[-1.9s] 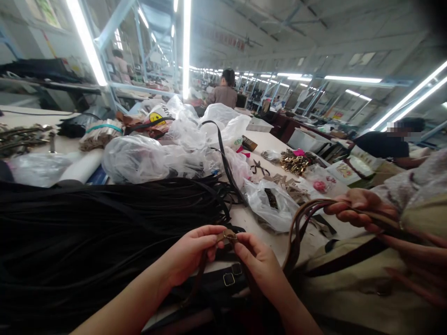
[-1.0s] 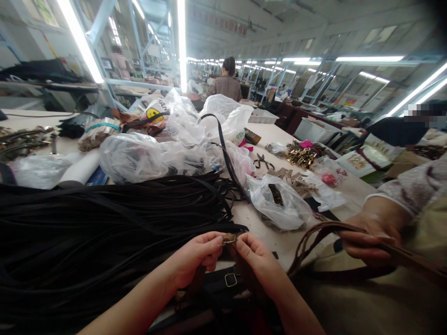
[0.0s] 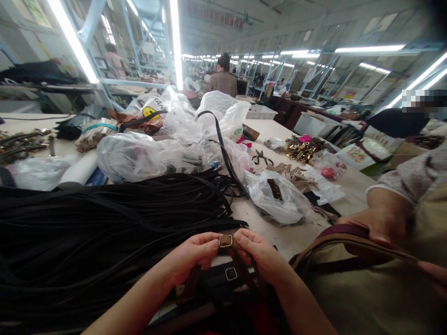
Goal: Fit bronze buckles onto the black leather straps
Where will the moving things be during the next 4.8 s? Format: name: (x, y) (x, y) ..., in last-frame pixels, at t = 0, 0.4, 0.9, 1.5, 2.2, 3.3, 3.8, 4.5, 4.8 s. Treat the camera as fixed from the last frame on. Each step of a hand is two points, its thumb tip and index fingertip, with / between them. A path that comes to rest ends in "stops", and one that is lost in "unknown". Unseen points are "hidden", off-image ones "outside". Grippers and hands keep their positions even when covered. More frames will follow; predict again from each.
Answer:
brown strap with buckle: (226, 241) (227, 244) (227, 250) (224, 245) stops
left hand: (220, 243)/(228, 241) (219, 250)/(225, 238) (223, 256)/(227, 239) (217, 250)/(224, 239) (216, 247)/(223, 238) (215, 250)/(223, 242) (215, 251)/(224, 243) (218, 250)/(226, 244) (219, 253)/(226, 247)
right hand: (236, 235)/(239, 248) (236, 243)/(232, 244) (226, 260)/(225, 249) (227, 253)/(223, 246) (229, 258)/(226, 250) (230, 259)/(227, 253) (234, 258)/(227, 251) (241, 258)/(229, 246) (240, 256)/(228, 246)

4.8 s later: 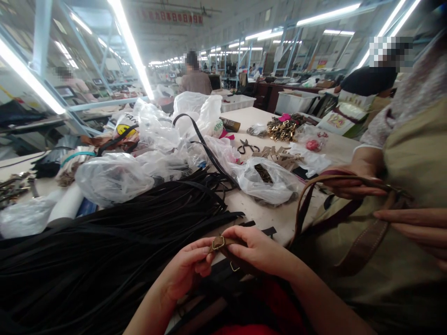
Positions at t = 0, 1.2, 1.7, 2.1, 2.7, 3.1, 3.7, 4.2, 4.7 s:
brown strap with buckle: (218, 243) (219, 247) (221, 246) (223, 245) (224, 247) (228, 246) (233, 244) (245, 255) (295, 251)
left hand: (212, 251)/(220, 243) (215, 249)/(216, 253) (217, 249)/(220, 246) (217, 246)/(220, 246) (219, 246)/(221, 247) (224, 244)/(226, 245) (231, 246)/(233, 245) (242, 252)/(244, 245) (299, 231)/(294, 212)
right hand: (232, 248)/(220, 242) (232, 250)/(221, 243) (229, 250)/(222, 241) (230, 251)/(223, 239) (230, 253)/(224, 244) (231, 250)/(225, 243) (248, 249)/(243, 238) (263, 267)/(255, 258) (325, 267)/(285, 244)

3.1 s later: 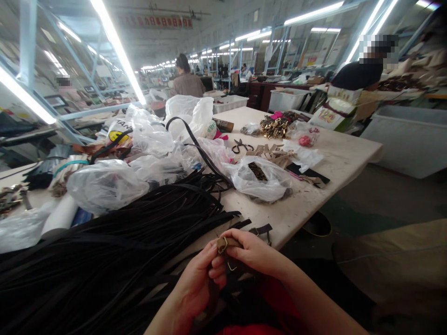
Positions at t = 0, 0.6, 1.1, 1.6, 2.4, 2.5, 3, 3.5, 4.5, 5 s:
brown strap with buckle: (222, 246) (227, 244) (238, 254) (283, 246) (308, 218) (320, 222) (311, 218) (328, 208) (353, 174) (357, 148)
left hand: (218, 244)/(220, 245) (225, 246)/(227, 244) (233, 251)/(236, 244) (283, 226)/(281, 208) (309, 181)/(327, 177) (307, 183)/(335, 177) (317, 177)/(311, 174) unknown
right hand: (225, 250)/(219, 243) (242, 247)/(236, 237) (255, 265)/(248, 256) (311, 259)/(276, 240) (320, 254)/(303, 255) (334, 236)/(305, 241) (318, 231)/(297, 220) (329, 218)/(310, 210) (351, 182)/(340, 179) (352, 145)/(345, 146)

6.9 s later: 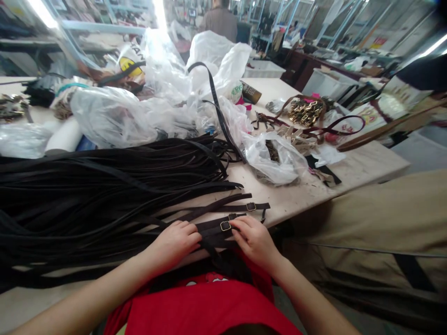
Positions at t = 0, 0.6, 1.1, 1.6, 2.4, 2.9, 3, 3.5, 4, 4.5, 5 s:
bunch of buckled black straps: (221, 229) (226, 228) (247, 213) (227, 222) (233, 214) (228, 233) (229, 230) (225, 234) stops
left hand: (199, 243)/(196, 244) (213, 240)/(210, 234) unknown
right hand: (237, 230)/(230, 225) (227, 256)/(223, 247) (262, 214)/(266, 205) (260, 210)/(255, 201) (242, 215)/(243, 209) (250, 224)/(246, 224) (259, 218)/(256, 221) (256, 237)/(250, 240) (264, 235)/(259, 240) (245, 240)/(243, 235) (243, 236)/(242, 238)

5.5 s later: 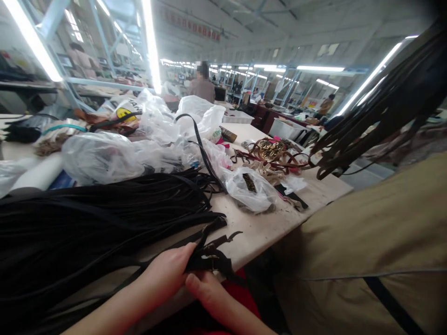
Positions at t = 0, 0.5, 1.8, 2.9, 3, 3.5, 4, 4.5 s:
bunch of buckled black straps: (205, 256) (211, 264) stops
black leather strap: (206, 230) (210, 231) (221, 218) (217, 218) (216, 215) (222, 224) (223, 228) (222, 233)
bronze buckle: hidden hidden (253, 188) (223, 223) (225, 219) (233, 219) (232, 227) (225, 234)
left hand: (191, 269)/(200, 252) (205, 235)/(206, 238) (223, 221)/(222, 223) (216, 221)/(216, 228) (214, 217)/(214, 222) (221, 223)/(218, 233) (220, 229)/(218, 237) (221, 232)/(226, 233)
right hand: (191, 277)/(178, 262) (197, 316)/(187, 307) (256, 188)/(252, 188) (224, 219)/(221, 218) (228, 217)/(227, 215) (235, 218)/(235, 217) (234, 226)/(232, 221) (220, 232)/(222, 233)

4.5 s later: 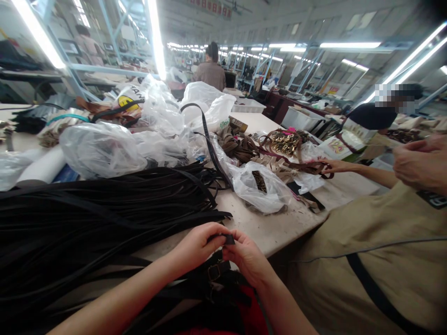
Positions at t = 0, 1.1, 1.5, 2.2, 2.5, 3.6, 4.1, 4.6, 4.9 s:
black leather strap: (226, 239) (212, 237) (227, 251) (214, 251) (214, 251) (214, 251) (214, 251) hidden hidden
bronze buckle: (230, 240) (216, 238) (229, 249) (221, 249) (221, 249) (221, 249) (221, 249) hidden hidden
black leather strap: hidden (215, 216) (215, 216) (220, 215) (219, 219) (215, 222) (212, 220) (223, 234) (226, 236)
left hand: (225, 239)/(230, 240) (215, 241)/(215, 238) (223, 259)/(224, 257) (216, 222)/(213, 226) (213, 230)/(218, 219) (218, 230)/(216, 233) (219, 226)/(216, 230) (224, 237)/(223, 246) (220, 237)/(226, 231)
right hand: (224, 240)/(226, 239) (219, 237)/(219, 239) (231, 249)/(233, 245) (261, 187)/(259, 183) (260, 189)/(257, 189) (217, 233)/(215, 222) (222, 229)/(221, 220) (233, 229)/(227, 225) (225, 235)/(224, 235)

